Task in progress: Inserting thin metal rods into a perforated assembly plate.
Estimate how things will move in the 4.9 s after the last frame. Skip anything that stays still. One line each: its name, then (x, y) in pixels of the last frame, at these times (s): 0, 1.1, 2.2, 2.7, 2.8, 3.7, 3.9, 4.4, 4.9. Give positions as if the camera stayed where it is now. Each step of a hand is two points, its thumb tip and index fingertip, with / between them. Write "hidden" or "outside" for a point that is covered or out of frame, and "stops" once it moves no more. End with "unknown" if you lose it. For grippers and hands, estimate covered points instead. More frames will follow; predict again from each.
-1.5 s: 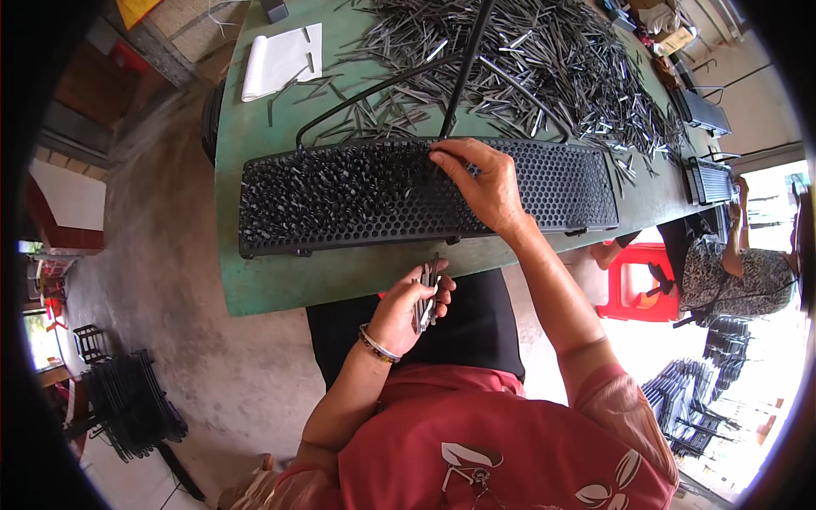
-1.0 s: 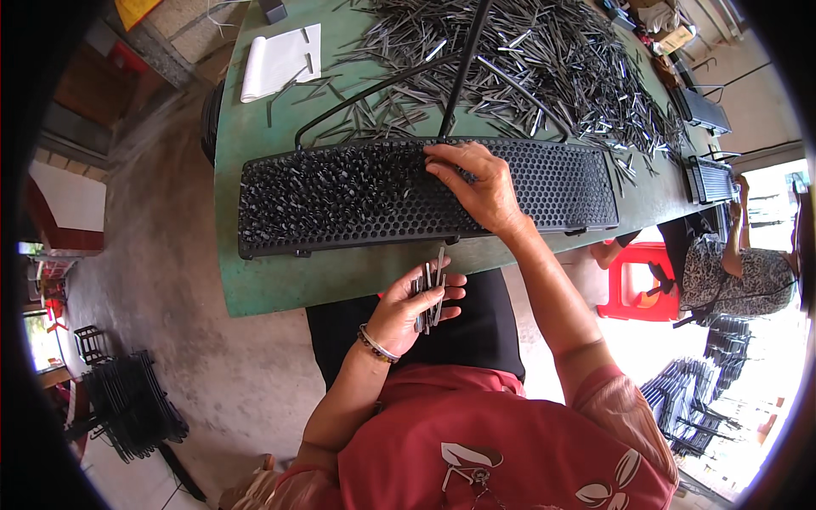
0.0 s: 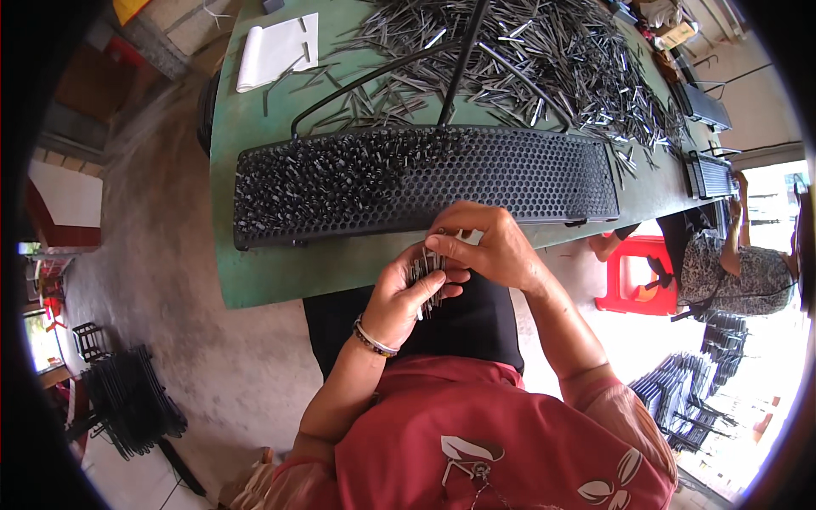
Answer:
left hand: (443, 270)/(449, 247) (438, 275)/(438, 240) (436, 275)/(433, 239) (438, 274)/(441, 242) (433, 272)/(442, 246) unknown
right hand: (436, 241)/(437, 230) (443, 162)/(442, 144) (433, 149)/(432, 137) (428, 155)/(427, 144) (430, 159)/(427, 150) (431, 170)/(426, 155) (431, 173)/(424, 157) (432, 264)/(431, 250) (450, 174)/(448, 164)

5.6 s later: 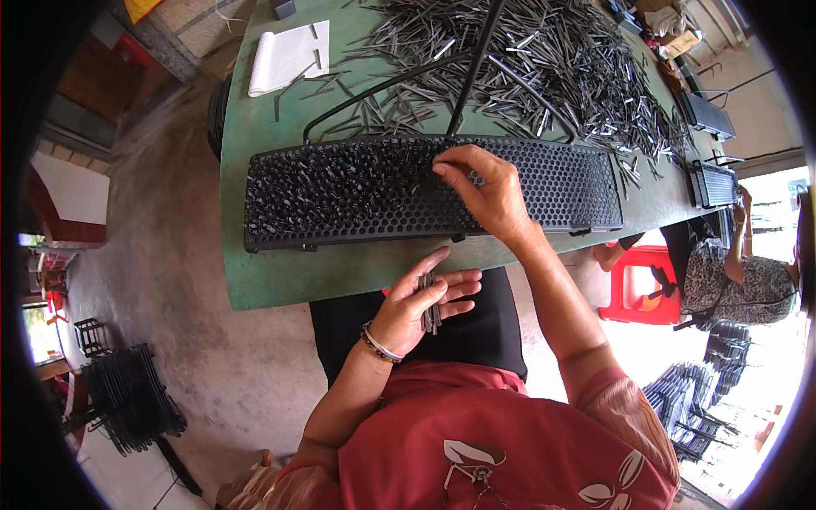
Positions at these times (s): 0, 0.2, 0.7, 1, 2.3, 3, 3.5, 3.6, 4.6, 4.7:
bundle of thin metal rods: (430, 301) (430, 302) (430, 304) hidden (410, 296) (413, 306) (416, 305) (417, 305) (407, 301) (409, 309)
right hand: (442, 172)/(442, 158) (443, 168)/(442, 157) (439, 171)/(437, 153) (437, 174)/(434, 157) (445, 303)/(423, 291) (449, 182)/(450, 171) (435, 183)/(435, 172) (434, 187)/(433, 175) (433, 313)/(413, 301) (434, 315)/(414, 303)

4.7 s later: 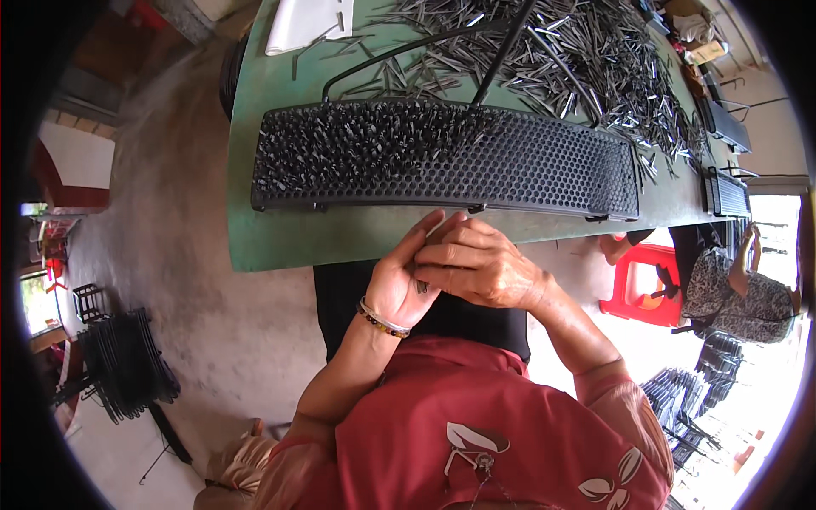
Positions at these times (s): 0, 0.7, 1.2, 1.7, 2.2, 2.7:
bundle of thin metal rods: (421, 278) (420, 227) (419, 226) (421, 227) (423, 228) (442, 233)
right hand: (446, 286)/(427, 272) (458, 163)/(459, 146) (439, 159)/(437, 145) (430, 164)/(428, 149) (434, 164)/(427, 148) (446, 217)/(440, 201)

